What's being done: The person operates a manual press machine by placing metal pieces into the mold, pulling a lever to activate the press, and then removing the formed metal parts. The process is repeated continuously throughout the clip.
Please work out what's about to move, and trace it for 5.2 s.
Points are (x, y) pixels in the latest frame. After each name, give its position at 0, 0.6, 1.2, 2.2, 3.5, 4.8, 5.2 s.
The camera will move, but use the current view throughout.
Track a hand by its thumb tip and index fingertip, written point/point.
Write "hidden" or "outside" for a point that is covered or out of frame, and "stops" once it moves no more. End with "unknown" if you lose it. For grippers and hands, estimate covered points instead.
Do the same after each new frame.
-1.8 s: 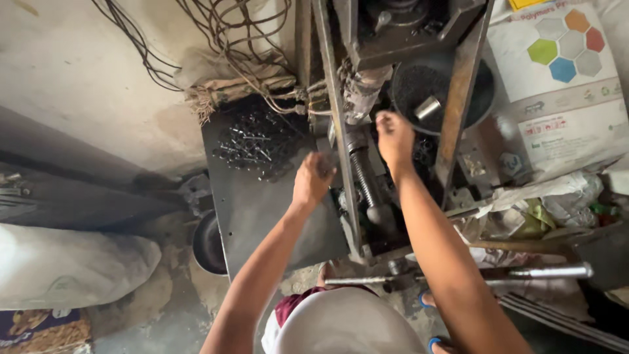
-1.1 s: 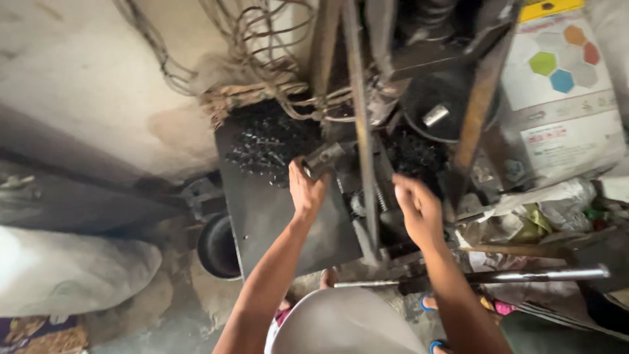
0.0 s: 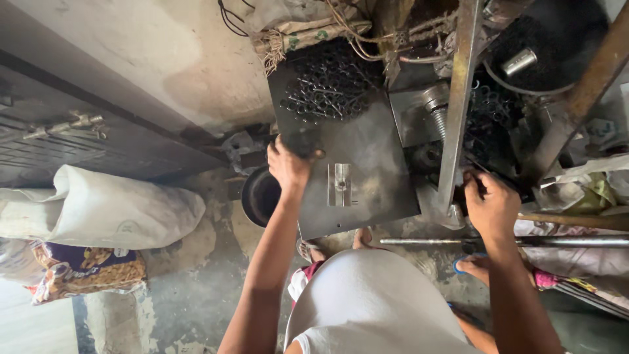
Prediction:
steel mold block with pins: (338, 185) (338, 185) (338, 187) (385, 142) (330, 195) (329, 197) (332, 189)
flat steel mold plate: (348, 185) (348, 185) (348, 188) hidden (368, 147) (361, 150) (363, 186)
left hand: (317, 154)/(276, 139) (320, 76)/(308, 73) (343, 210)/(332, 158) (383, 172)/(399, 132) (316, 229)/(284, 196) (338, 226)/(313, 184) (342, 216)/(321, 169)
right hand: (467, 175)/(471, 171) (469, 177)/(473, 172) (467, 178)/(470, 175) (480, 174)/(485, 171) (351, 193)/(354, 187) (386, 160)/(354, 128) (369, 208)/(346, 162)

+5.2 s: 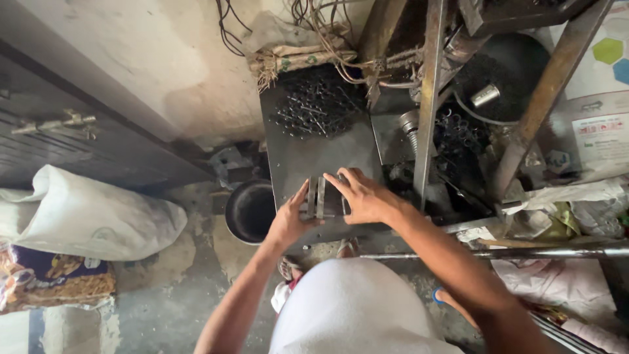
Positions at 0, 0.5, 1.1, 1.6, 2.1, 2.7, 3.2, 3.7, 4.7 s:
steel mold block with pins: (314, 199) (336, 193) (376, 128) (385, 107) (392, 96) (414, 99) stops
flat steel mold plate: (344, 195) (347, 195) (385, 130) hidden hidden hidden hidden hidden hidden
long steel screw-clamp handle bar: (472, 255) (472, 255) (472, 255) (472, 255) (472, 255) (498, 250) (393, 264) (455, 243) (419, 231)
left hand: (323, 225)/(305, 178) (340, 217)/(324, 189) (381, 147)/(360, 128) (379, 122)/(372, 109) (402, 111)/(390, 109) (365, 168)/(362, 160) (295, 220)/(290, 219) (361, 258)/(352, 243) (365, 274)/(336, 250)
right hand: (349, 218)/(330, 173) (350, 214)/(365, 179) (455, 193)/(464, 188) (461, 189)/(465, 185) (465, 185)/(472, 186) (558, 257)/(571, 248) (463, 250)/(469, 241) (501, 257)/(499, 253) (553, 199)/(550, 202)

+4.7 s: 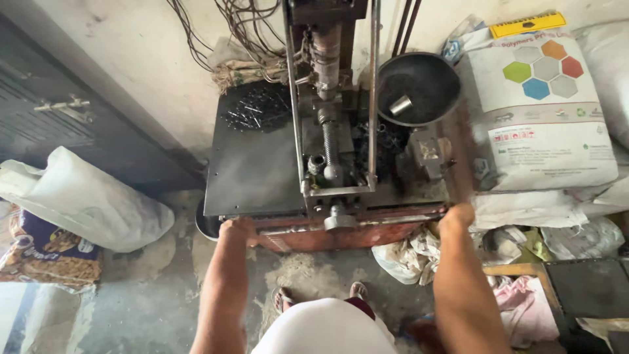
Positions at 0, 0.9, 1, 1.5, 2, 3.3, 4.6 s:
long steel screw-clamp handle bar: (339, 222) (342, 230) (338, 231) (344, 235) (346, 236) (350, 239) (354, 248)
press switch lever with knob: hidden (434, 141) (430, 136) (426, 132) (429, 131) (433, 131) (451, 127)
left hand: (272, 248)/(253, 228) (269, 237)/(266, 234) (272, 237)/(268, 230) (276, 243)/(268, 237) (275, 238)/(271, 238) (275, 240)/(268, 238) (271, 244)/(266, 242)
right hand: (461, 194)/(456, 196) (431, 143)/(436, 134) (426, 135)/(431, 126) (424, 130)/(426, 125) (424, 127)/(425, 125) (427, 127)/(429, 124) (448, 118)/(446, 112)

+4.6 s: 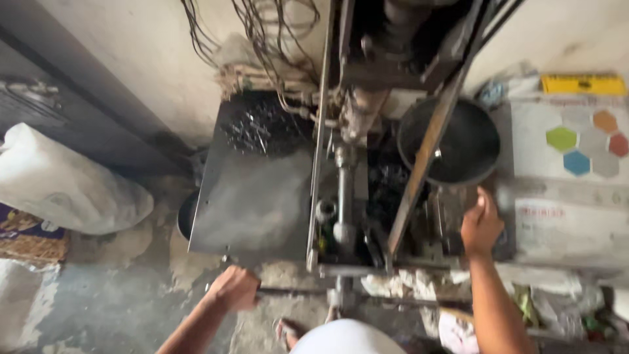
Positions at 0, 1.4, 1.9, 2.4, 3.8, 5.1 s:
long steel screw-clamp handle bar: (344, 297) (349, 287) (348, 303) (346, 303) (358, 304) (370, 306)
press switch lever with knob: (482, 208) (471, 251) hidden hidden hidden hidden
left hand: (254, 300)/(249, 294) (248, 294)/(246, 283) (246, 295)/(242, 288) (246, 299)/(246, 287) (243, 300)/(235, 295) (193, 314)/(194, 310)
right hand: (481, 199)/(479, 188) (476, 245)/(475, 234) (373, 144)/(373, 141) (394, 135)/(397, 130) (492, 303)/(478, 303) (400, 303)/(400, 296)

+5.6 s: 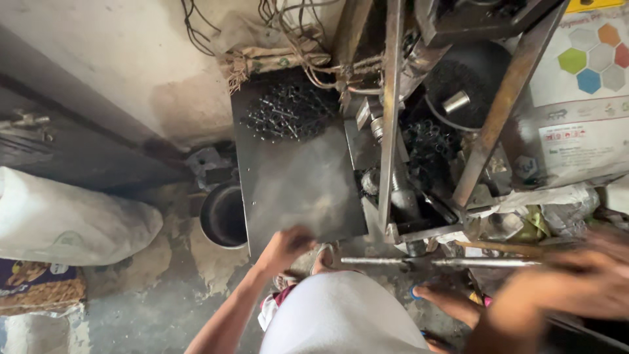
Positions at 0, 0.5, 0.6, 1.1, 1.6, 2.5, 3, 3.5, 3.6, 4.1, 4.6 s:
steel mold block with pins: (368, 112) (365, 115) (366, 117) (333, 143) (290, 197) (332, 167) (324, 202) (297, 209) (291, 208) (281, 207) (281, 207)
flat steel mold plate: hidden hidden hidden (336, 150) (299, 197) (314, 174) (322, 162) stops
small black molded part: hidden hidden hidden hidden hidden hidden hidden (305, 208) (300, 205) (301, 207) (324, 160)
left hand: (312, 244)/(307, 239) (378, 123)/(350, 102) (379, 120)/(349, 101) (330, 157)/(313, 135) (297, 216)/(278, 174) (334, 187)/(344, 147) (324, 221)/(337, 184) (301, 233)/(297, 192) (295, 235)/(291, 190) (268, 237)/(241, 204) (225, 247)/(209, 232)
right hand: (533, 218)/(532, 211) (404, 110)/(406, 114) (406, 112)/(404, 111) (408, 189)/(407, 179) (402, 207)/(407, 203) (415, 197)/(420, 196) (413, 194)/(418, 194) (406, 206)/(404, 199) (368, 216)/(367, 208) (304, 207)/(307, 201) (340, 164)/(337, 160)

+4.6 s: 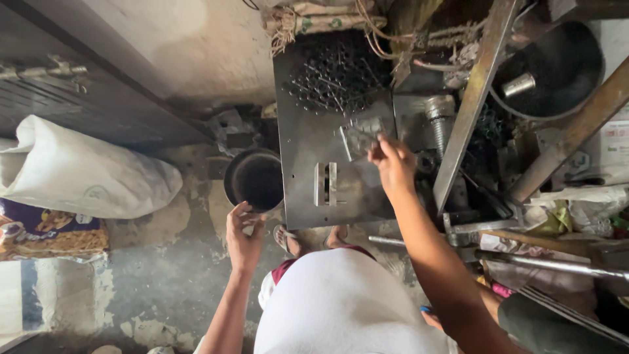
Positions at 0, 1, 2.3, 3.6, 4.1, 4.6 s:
steel mold block with pins: (325, 184) (319, 185) (392, 113) (412, 87) (431, 84) (431, 84)
flat steel mold plate: (362, 139) (353, 152) (399, 118) hidden hidden hidden
long steel screw-clamp handle bar: (482, 255) (482, 255) (482, 255) (482, 255) (485, 248) (438, 233)
left hand: (261, 220)/(245, 204) (330, 210)/(306, 165) (393, 138)/(373, 110) (421, 93)/(403, 80) (330, 198)/(323, 186) (317, 206)/(309, 195)
right hand: (385, 143)/(381, 138) (380, 164)/(353, 131) (464, 187)/(473, 178) (480, 177)/(482, 177) (614, 273)/(627, 259) (403, 253)/(391, 245)

